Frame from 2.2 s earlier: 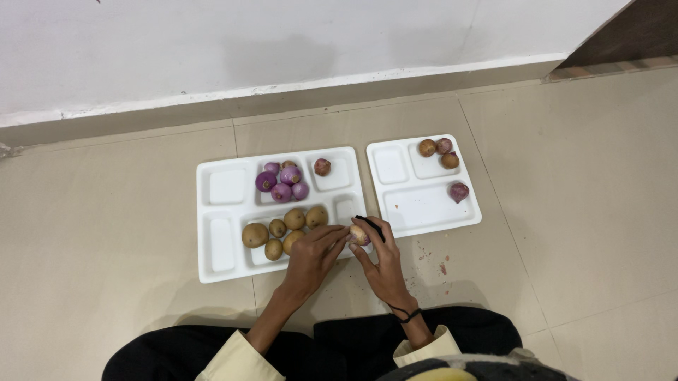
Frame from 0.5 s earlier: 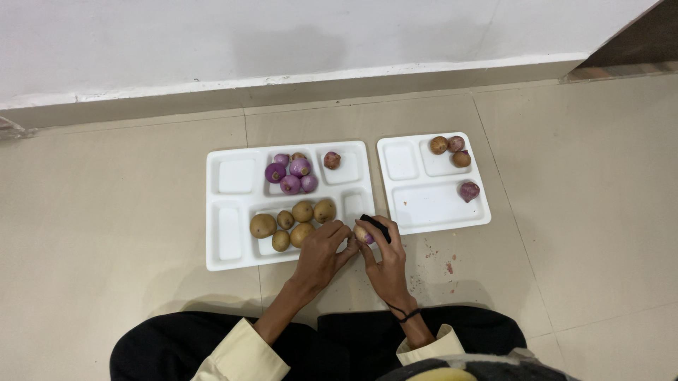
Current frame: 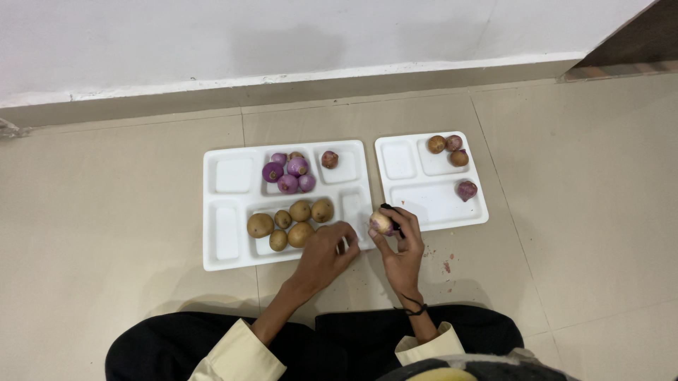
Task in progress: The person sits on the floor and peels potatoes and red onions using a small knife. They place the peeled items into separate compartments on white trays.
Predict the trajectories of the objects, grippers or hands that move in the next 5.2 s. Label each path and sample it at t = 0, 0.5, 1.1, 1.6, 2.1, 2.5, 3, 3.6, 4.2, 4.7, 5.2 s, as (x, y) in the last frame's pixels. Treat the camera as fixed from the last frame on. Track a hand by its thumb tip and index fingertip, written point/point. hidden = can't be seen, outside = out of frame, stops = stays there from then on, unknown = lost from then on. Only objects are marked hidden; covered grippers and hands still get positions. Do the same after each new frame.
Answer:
partly peeled red onion: (380, 223) (389, 219) (388, 218) (390, 219) (369, 226) (357, 219) (357, 222) stops
small black knife: (393, 219) (404, 217) (402, 216) (402, 216) (384, 221) (381, 224) (361, 231) (365, 228) (365, 227) (364, 230) (371, 228)
left hand: (357, 246)/(352, 242) (368, 279)/(363, 274) (354, 278)/(366, 280) (372, 275)/(375, 268) (359, 233)/(363, 216) (357, 232)/(356, 210) (355, 234)/(357, 212) (353, 237)/(356, 216) (355, 238)/(357, 218) (356, 237)/(358, 218) (354, 232)/(357, 220)
right hand: (371, 231)/(380, 211) (380, 227)/(391, 207) (378, 229)/(390, 206) (380, 228)/(392, 204) (366, 237)/(374, 211) (372, 228)/(371, 215) (370, 235)/(366, 224) (372, 232)/(367, 222) (371, 232)/(368, 222) (367, 238)/(367, 227) (368, 237)/(370, 220)

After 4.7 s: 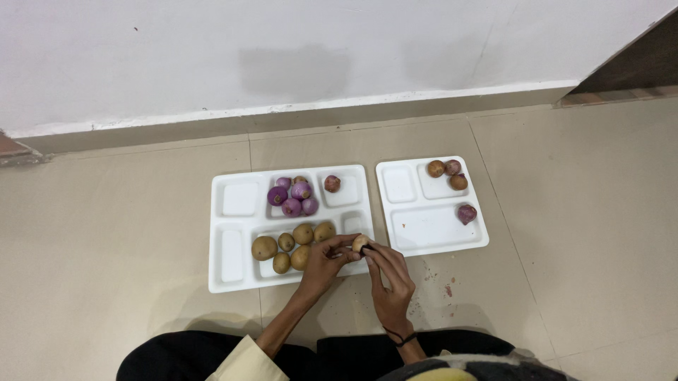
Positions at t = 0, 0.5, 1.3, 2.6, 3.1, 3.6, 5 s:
partly peeled red onion: (360, 246) (359, 246) (357, 247) (359, 251) (359, 254) (373, 268) (366, 232)
small black knife: (367, 250) (373, 248) (369, 246) (373, 250) (376, 256) (396, 280) (377, 247)
left hand: (359, 256)/(361, 237) (357, 251)/(360, 239) (354, 250)/(359, 242) (359, 256)/(358, 247) (358, 256)/(361, 248) (362, 272)/(366, 256) (364, 239)/(372, 220)
right hand: (369, 257)/(369, 246) (370, 256)/(372, 240) (370, 256)/(372, 241) (371, 253)/(370, 237) (371, 257)/(372, 240) (385, 280)/(390, 264) (374, 245)/(376, 235)

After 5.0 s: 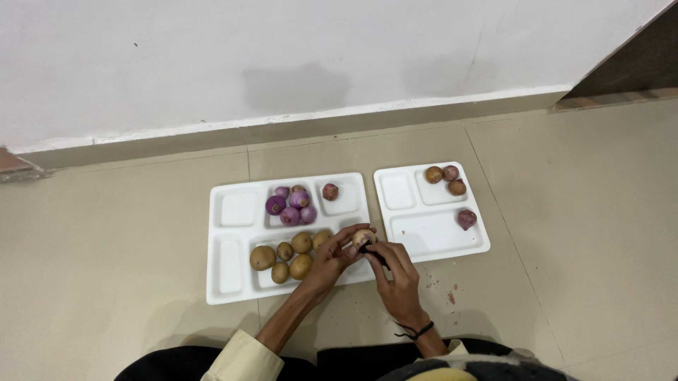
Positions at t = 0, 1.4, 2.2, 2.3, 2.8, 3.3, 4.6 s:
partly peeled red onion: (363, 239) (365, 254) (361, 258) (362, 259) (363, 255) (365, 255) (367, 243)
left hand: (361, 246)/(369, 227) (358, 255)/(366, 229) (348, 259)/(367, 235) (348, 259)/(367, 235) (352, 258)/(366, 233) (356, 258)/(367, 235) (365, 242)/(371, 234)

